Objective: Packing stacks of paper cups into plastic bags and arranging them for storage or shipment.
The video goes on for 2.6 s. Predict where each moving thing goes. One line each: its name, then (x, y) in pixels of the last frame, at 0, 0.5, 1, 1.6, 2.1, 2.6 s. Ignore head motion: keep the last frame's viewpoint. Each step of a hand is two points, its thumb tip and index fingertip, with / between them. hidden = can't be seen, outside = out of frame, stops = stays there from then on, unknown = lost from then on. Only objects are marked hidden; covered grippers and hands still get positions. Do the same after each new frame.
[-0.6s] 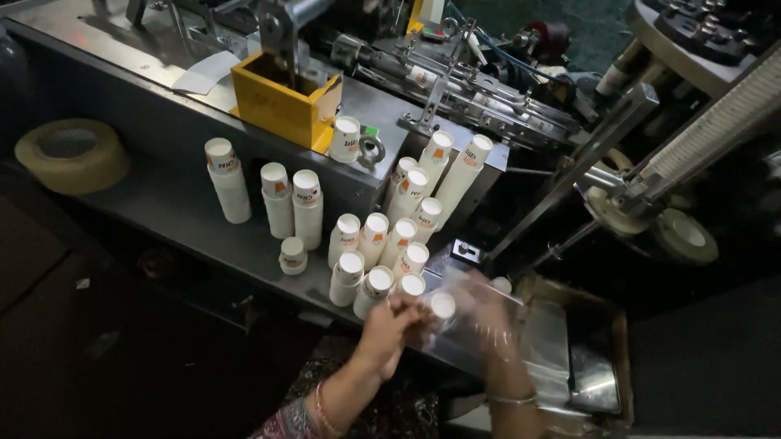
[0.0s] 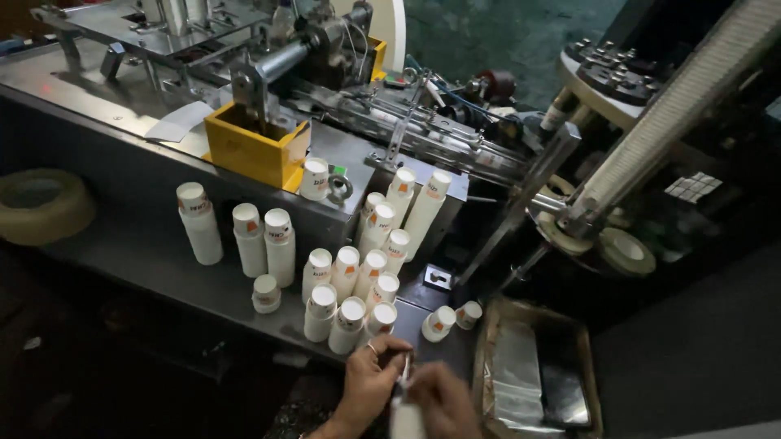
short stack of paper cups: (378, 327) (378, 327) (401, 330) (425, 309) (417, 313) (417, 313)
long stack of white paper cups: (677, 104) (677, 104) (677, 104) outside (753, 163) (421, 386)
left hand: (402, 357)/(407, 351) (417, 410)/(415, 413) (399, 368)/(398, 366) (407, 360)/(410, 357) (414, 354)/(418, 355) (345, 346)/(348, 339)

